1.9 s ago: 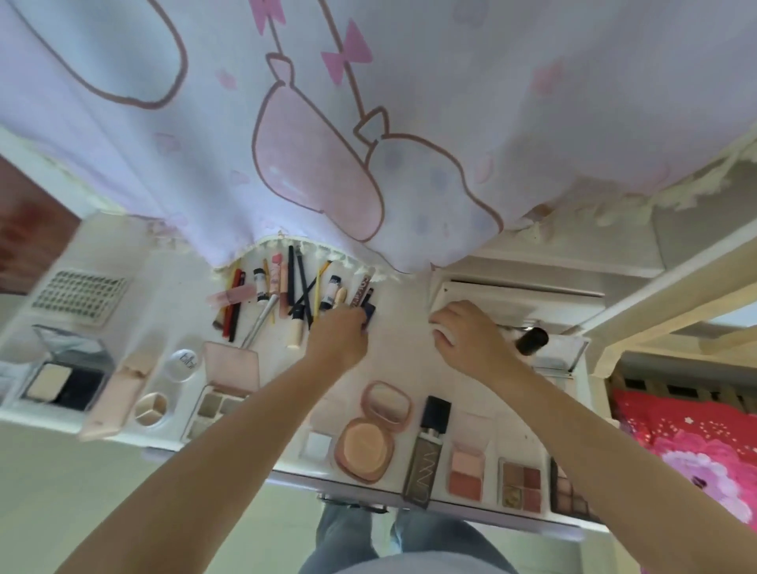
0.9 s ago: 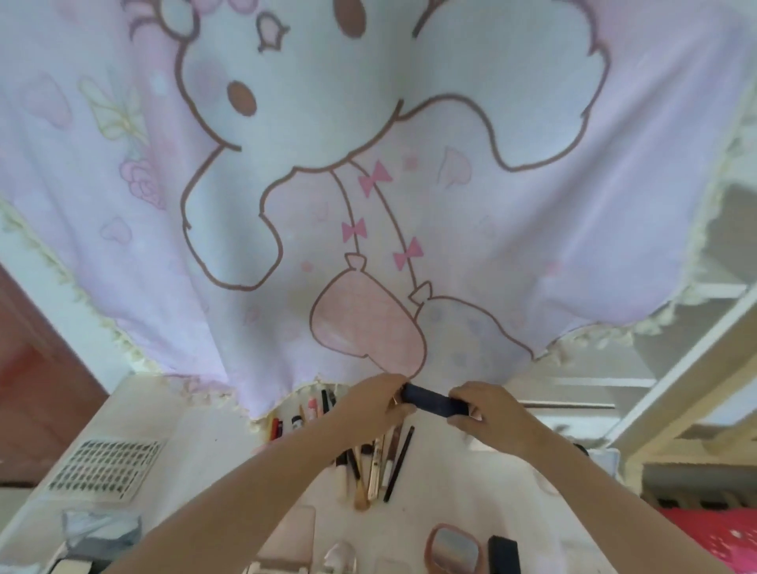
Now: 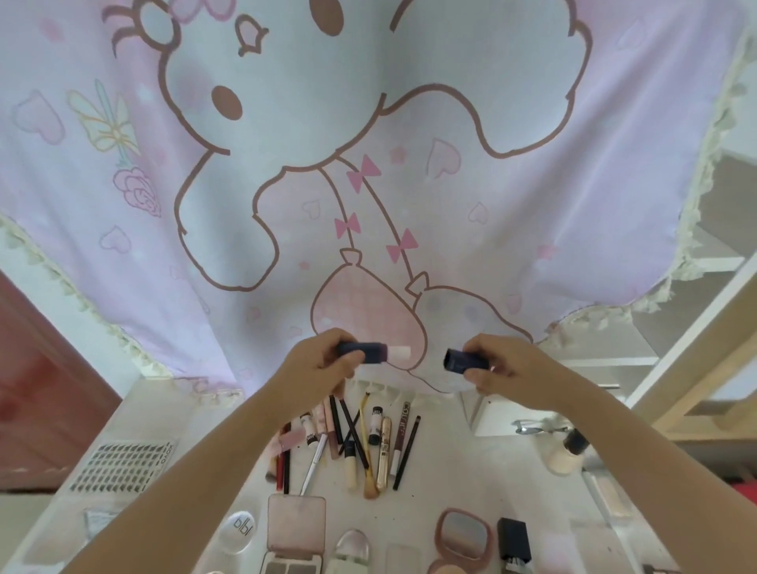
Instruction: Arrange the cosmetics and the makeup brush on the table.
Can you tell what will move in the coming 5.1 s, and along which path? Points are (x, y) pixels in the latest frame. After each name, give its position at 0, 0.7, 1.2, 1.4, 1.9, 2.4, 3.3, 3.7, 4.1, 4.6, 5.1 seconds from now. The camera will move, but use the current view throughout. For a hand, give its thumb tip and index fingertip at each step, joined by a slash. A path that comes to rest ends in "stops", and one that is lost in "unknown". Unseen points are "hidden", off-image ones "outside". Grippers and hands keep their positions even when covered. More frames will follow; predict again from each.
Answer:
navy blue cosmetic stick: (369, 353) (444, 408) (490, 465) (506, 454) (519, 455) (516, 452) (524, 446) stops
slim black makeup pencil: (406, 452) (406, 452) (406, 452) (406, 452) (406, 452) (406, 452) (412, 466) (419, 449) (405, 465) (404, 463) (400, 440)
left hand: (365, 354)/(370, 354) (431, 409)/(441, 404) (493, 461)/(474, 470) (506, 452)/(495, 461) (518, 459)/(517, 460) (447, 445)/(450, 433) (366, 457)/(370, 444) (411, 450)/(408, 445) (387, 459)/(389, 465) (372, 485)/(373, 488) (380, 430)/(385, 424)
right hand: (457, 370)/(460, 368) (483, 404)/(474, 389) (513, 440)/(507, 442) (521, 436)/(514, 439) (527, 437)/(517, 428) (522, 478)/(523, 455) (439, 458)/(433, 455) (431, 439)/(428, 442) (417, 461)/(422, 461) (413, 460)/(418, 463) (411, 435)/(414, 436)

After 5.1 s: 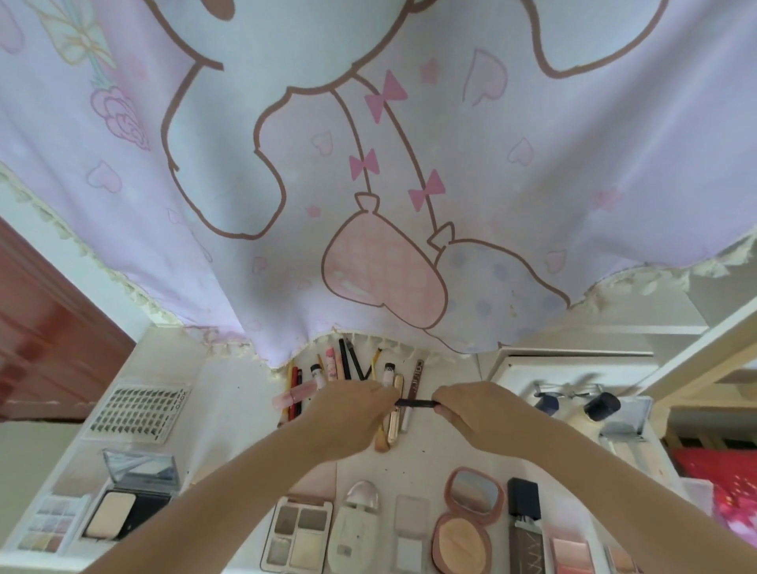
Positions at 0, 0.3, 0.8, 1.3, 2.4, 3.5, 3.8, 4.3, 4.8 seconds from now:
slim black makeup pencil: (416, 404) (390, 387) (220, 394) (193, 398) (203, 406) stops
pink lip gloss tube: (295, 395) (295, 395) (295, 395) (295, 395) hidden (417, 330) (416, 339) (426, 326) (422, 336)
left hand: (395, 391)/(401, 385) (377, 392)/(384, 373) (200, 371)/(226, 370) (201, 365)/(225, 373) (231, 366)/(250, 356) (405, 331)/(407, 310) (417, 336)/(410, 317) (431, 326)/(416, 320) (401, 376)/(393, 349)
right hand: (428, 399)/(430, 399) (408, 385)/(409, 388) (242, 408)/(256, 410) (195, 427)/(197, 437) (285, 399)/(282, 390) (416, 312)/(436, 341) (426, 307)/(414, 347) (435, 303)/(441, 326) (430, 340)/(419, 320)

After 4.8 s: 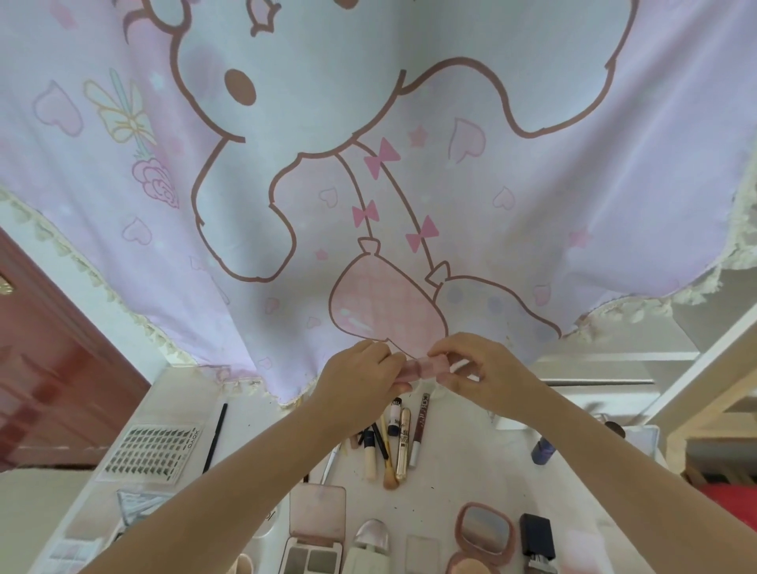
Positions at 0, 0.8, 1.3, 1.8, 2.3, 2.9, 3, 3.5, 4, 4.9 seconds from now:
pink lip gloss tube: (423, 368) (433, 378) (444, 372) (465, 384) (526, 432) (567, 476) (573, 480) (602, 489) (602, 483) (608, 484)
left hand: (405, 407)/(396, 380) (415, 407)/(406, 386) (427, 411)/(418, 388) (457, 411)/(446, 395) (524, 431)/(511, 413) (568, 480)/(544, 484) (584, 485)/(550, 491) (543, 480)/(538, 472) (511, 464)/(506, 457) (344, 444)/(346, 430)
right hand: (430, 371)/(419, 352) (430, 383)/(440, 374) (447, 375)/(451, 351) (483, 389)/(464, 387) (533, 422)/(540, 437) (596, 488)/(572, 478) (599, 492)/(578, 483) (630, 516)/(614, 508) (617, 528)/(604, 489) (419, 445)/(426, 437)

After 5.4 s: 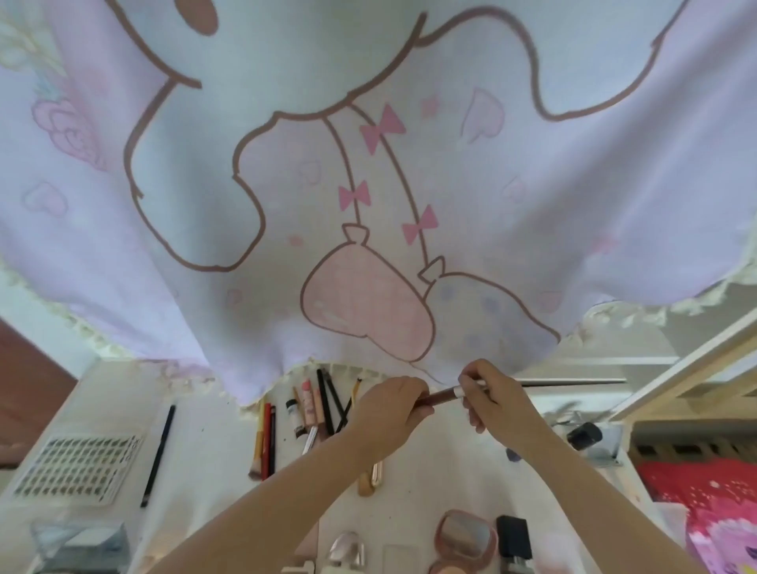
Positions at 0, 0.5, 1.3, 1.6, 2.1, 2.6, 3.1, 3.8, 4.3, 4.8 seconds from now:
maroon lip pen with white cap: (444, 396) (461, 327) (449, 304) (443, 307) (379, 344) (197, 418) (155, 423) (140, 425) (124, 430) (95, 429)
yellow-handled makeup brush: (258, 441) (258, 441) (258, 441) (258, 441) (258, 441) (258, 441) (258, 441) (258, 441) (258, 422) (225, 444)
left hand: (433, 402)/(426, 384) (439, 318)/(447, 325) (425, 291)/(430, 280) (420, 294)/(425, 282) (359, 331)/(364, 316) (190, 424)/(196, 425) (172, 446)/(170, 453) (172, 449)/(171, 453) (160, 450)/(160, 454) (142, 447)/(141, 454)
right hand: (461, 377)/(462, 390) (495, 300)/(493, 303) (476, 313)/(484, 282) (468, 324)/(469, 291) (409, 325)/(408, 343) (238, 410)/(228, 389) (195, 395)/(182, 402) (238, 430)/(239, 432) (253, 441)/(259, 429) (244, 425)/(245, 417)

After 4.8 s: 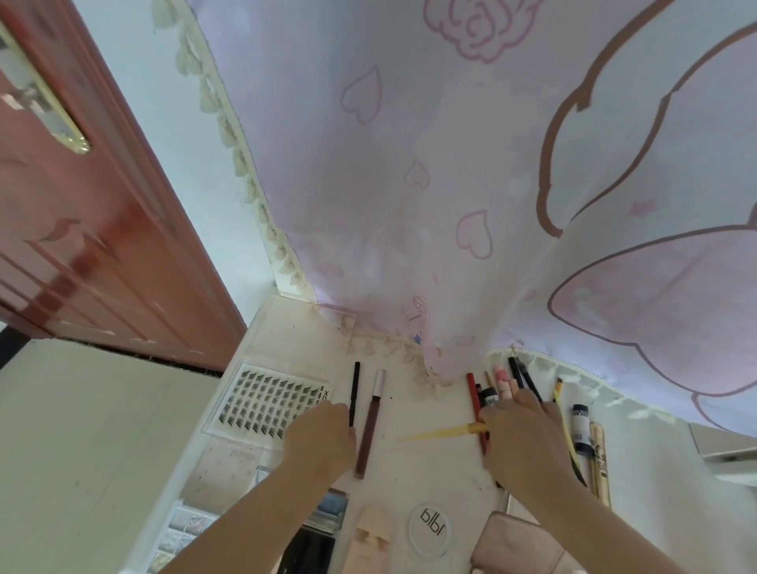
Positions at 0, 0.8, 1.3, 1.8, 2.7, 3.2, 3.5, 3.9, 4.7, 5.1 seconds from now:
yellow-handled makeup brush: (447, 432) (395, 400) (402, 378) hidden hidden (390, 401) stops
red makeup pencil: (477, 412) (476, 400) (477, 415) (612, 404) (577, 395) (447, 419) (432, 413) (420, 406) (410, 441) (410, 441)
gold mascara tube: (601, 464) (601, 464) (601, 464) (601, 464) (601, 464) (601, 464) (601, 464) (601, 464) (598, 471) (724, 459)
left hand: (353, 410)/(343, 413) (379, 421)/(372, 413) (409, 405)/(407, 380) (565, 376)/(555, 374) (561, 385)/(544, 365) (425, 417)/(430, 432) (418, 418)/(419, 416) (400, 416)/(399, 413) (515, 434)/(501, 424) (666, 453)/(637, 406)
right hand: (484, 421)/(471, 407) (483, 423)/(480, 406) (484, 438)/(484, 434) (608, 381)/(617, 403) (583, 360)/(578, 376) (459, 400)/(462, 407) (446, 395)/(448, 393) (424, 391)/(428, 395) (606, 489)/(617, 482) (742, 451)/outside

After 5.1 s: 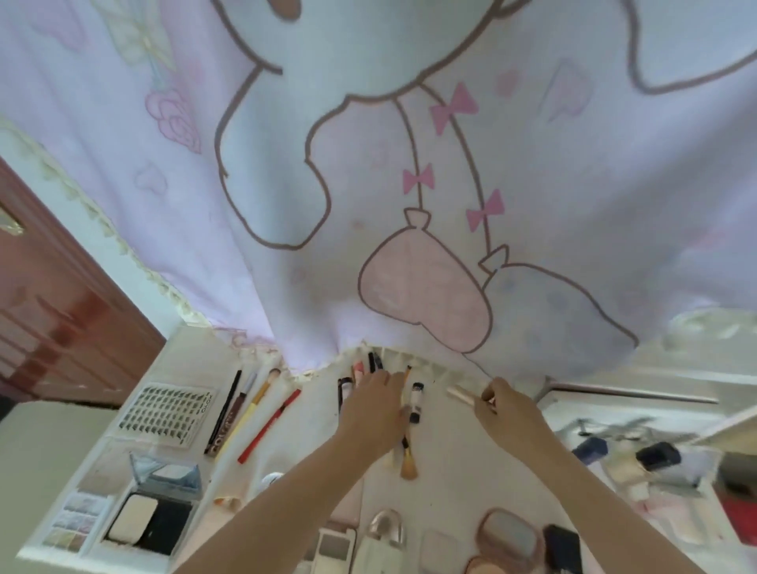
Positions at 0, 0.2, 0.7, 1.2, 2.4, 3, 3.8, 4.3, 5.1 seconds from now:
gold mascara tube: (471, 399) (512, 385) (574, 357) (549, 331) (553, 339) (544, 370) (599, 473) (579, 491) (298, 407)
left hand: (410, 395)/(404, 366) (486, 382)/(478, 370) (525, 354)/(528, 388) (509, 332)/(492, 343) (511, 346)/(477, 354) (518, 366)/(489, 361) (582, 478)/(563, 473) (554, 484)/(541, 477) (287, 422)/(276, 422)
right hand: (476, 390)/(487, 403) (523, 348)/(551, 379) (572, 313)/(578, 323) (562, 292)/(569, 336) (570, 318)/(570, 316) (556, 365)/(569, 370) (620, 469)/(612, 466) (608, 487)/(601, 478) (347, 405)/(347, 406)

